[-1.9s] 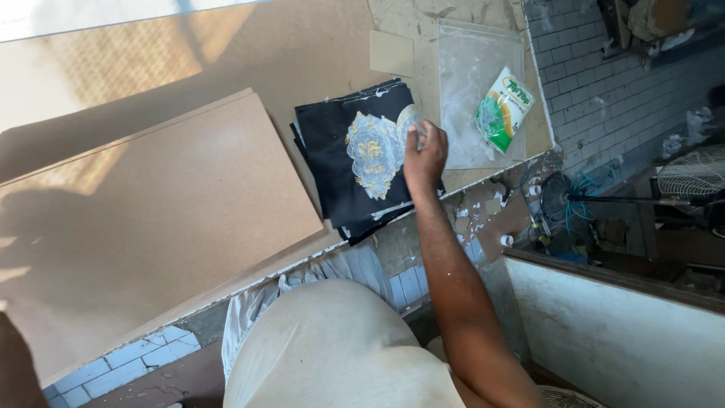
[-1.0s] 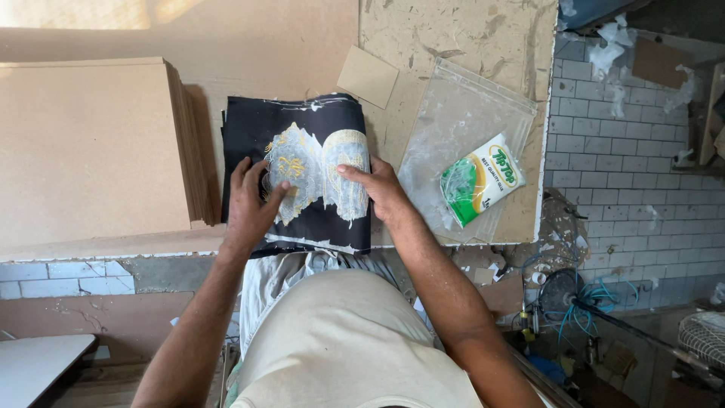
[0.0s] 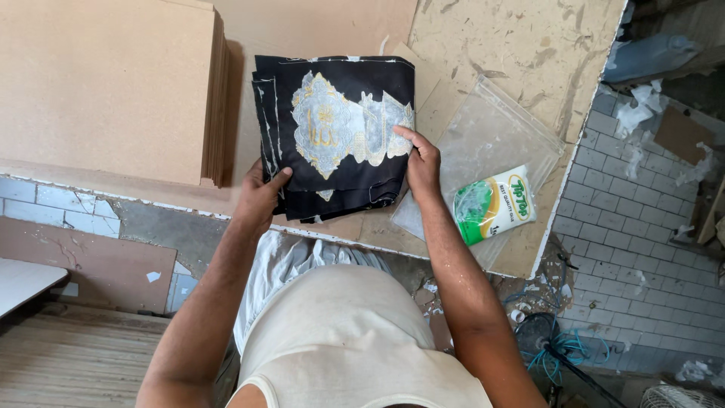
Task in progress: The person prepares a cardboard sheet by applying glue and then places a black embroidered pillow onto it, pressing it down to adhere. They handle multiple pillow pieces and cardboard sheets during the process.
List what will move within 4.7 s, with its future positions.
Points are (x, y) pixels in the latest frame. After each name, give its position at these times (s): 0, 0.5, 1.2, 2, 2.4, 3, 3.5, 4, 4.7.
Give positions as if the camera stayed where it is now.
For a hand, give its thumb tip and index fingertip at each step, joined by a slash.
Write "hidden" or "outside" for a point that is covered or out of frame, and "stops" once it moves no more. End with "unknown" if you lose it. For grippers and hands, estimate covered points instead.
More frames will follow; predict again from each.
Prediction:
stack of black embroidered fabric pieces: (335, 136) (314, 139) (311, 138) (310, 138) (370, 125) (310, 128) (373, 118) (351, 118) (339, 106)
left hand: (288, 169)/(286, 153) (251, 162)/(271, 158) (251, 152)/(272, 158) (272, 157)/(273, 167) (254, 176)/(257, 169) (280, 145)/(290, 132) (296, 159)/(271, 149) (258, 123)/(208, 78) (330, 177)/(310, 140)
right hand: (410, 148)/(394, 127) (298, 214)/(298, 164) (319, 164)/(328, 171) (299, 166)/(307, 166) (500, 143)/(495, 145) (343, 138)/(353, 120) (478, 119)/(494, 101) (470, 119)/(490, 94) (416, 135)/(424, 125)

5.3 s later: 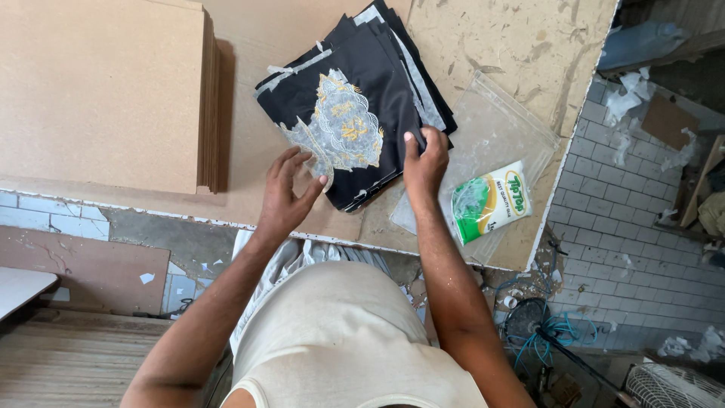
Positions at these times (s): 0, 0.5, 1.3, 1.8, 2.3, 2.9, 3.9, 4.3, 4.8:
stack of black embroidered fabric pieces: (353, 111) (291, 146) (303, 143) (296, 141) (292, 141) (304, 147) (288, 153) stops
thin white backing strip: hidden hidden hidden hidden hidden (357, 107) (479, 84) (476, 75) (476, 75)
left hand: (325, 178)/(310, 154) (230, 212)/(189, 195) (225, 209)/(201, 198) (284, 190)/(256, 178) (338, 184)/(322, 166) (364, 142)/(356, 140) (406, 160)/(391, 117) (415, 181)/(388, 139) (382, 161)/(369, 157)
right hand: (402, 134)/(414, 132) (396, 139)/(427, 123) (370, 150)/(380, 128) (406, 135)/(419, 130) (406, 134)/(423, 123) (366, 180)/(374, 168) (501, 84)/(496, 91) (414, 148)/(428, 146) (429, 145)/(430, 142)

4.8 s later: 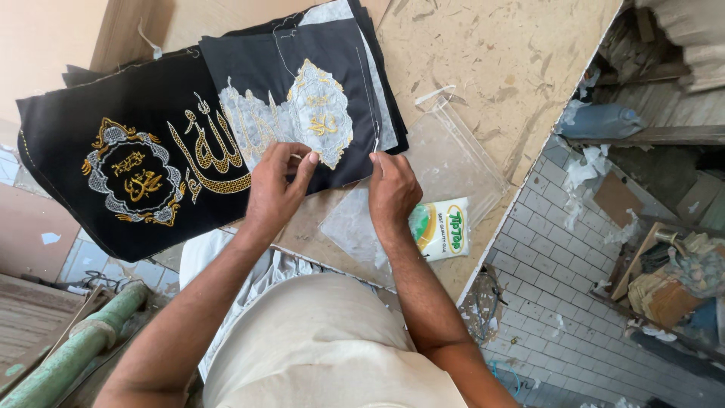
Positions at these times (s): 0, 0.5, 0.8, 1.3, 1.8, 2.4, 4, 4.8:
left hand: (317, 161)/(306, 154) (332, 155)/(326, 157) (345, 142)/(316, 156) (109, 203)/(85, 214) (234, 164)/(214, 137) (344, 164)/(338, 117) (364, 105)/(365, 73) unknown
right hand: (374, 158)/(377, 155) (319, 180)/(345, 155) (346, 154)/(344, 156) (358, 147)/(383, 134) (259, 182)/(262, 175) (385, 144)/(395, 137) (385, 157)/(389, 150) (330, 178)/(340, 149)

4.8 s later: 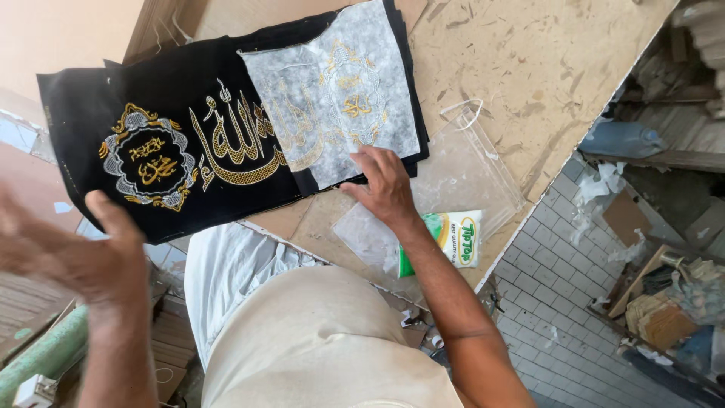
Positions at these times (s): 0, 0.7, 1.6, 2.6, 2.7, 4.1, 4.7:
torn white backing scrap: hidden (417, 114) (456, 76) stops
right hand: (344, 183)/(357, 155) (425, 115)/(429, 116) (408, 130)/(417, 132) (389, 149)/(385, 148) (430, 141)/(426, 139) (271, 91)/(277, 51) (244, 89)/(257, 81)

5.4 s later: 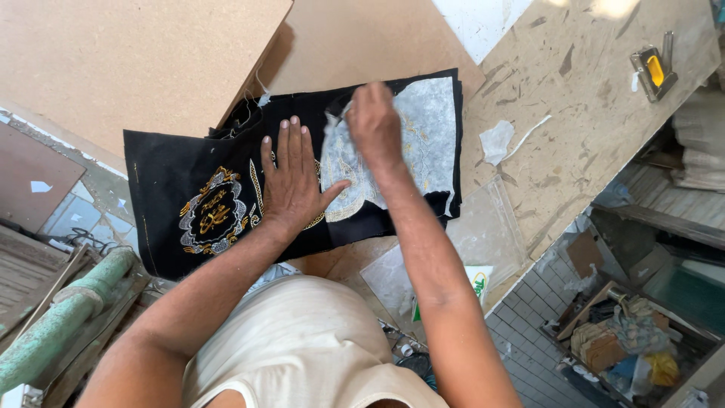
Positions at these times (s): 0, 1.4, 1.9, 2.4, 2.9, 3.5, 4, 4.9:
crumpled white backing scrap: (340, 117) (480, 87) (459, 40) stops
left hand: (347, 185)/(301, 130) (347, 183)/(307, 130) (370, 164)/(348, 107) stops
right hand: (349, 109)/(353, 106) (470, 88)/(481, 95) (386, 104)/(394, 110) (383, 108)/(402, 119) (492, 101)/(526, 98) (493, 108)/(493, 115) (425, 151)/(443, 137) (505, 159)/(547, 157)

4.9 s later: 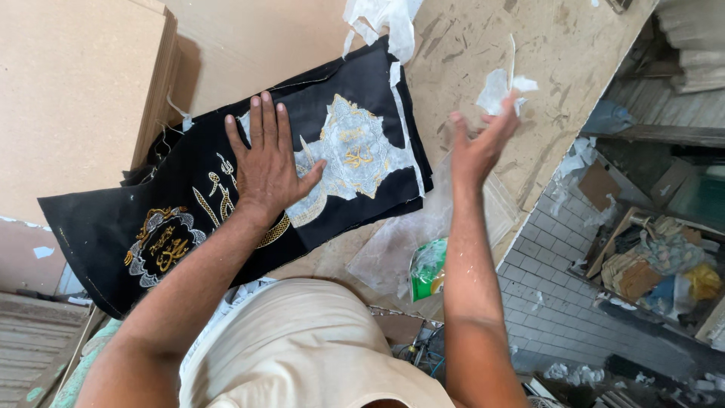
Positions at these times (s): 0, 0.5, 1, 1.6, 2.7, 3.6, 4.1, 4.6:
stack of black embroidered fabric pieces: (240, 181) (239, 181) (261, 182) (264, 187) (267, 182) (274, 178) (273, 180) (267, 183)
left hand: (321, 160)/(275, 106) (391, 178)/(372, 117) (408, 188)/(378, 123) (409, 195)/(386, 131) stops
right hand: (458, 119)/(501, 105) (387, 160)/(399, 156) (428, 194)/(457, 175) (449, 175)/(453, 175) (398, 167)/(415, 158) (495, 115)/(505, 118) (411, 149)/(416, 157) (419, 145)/(429, 146)

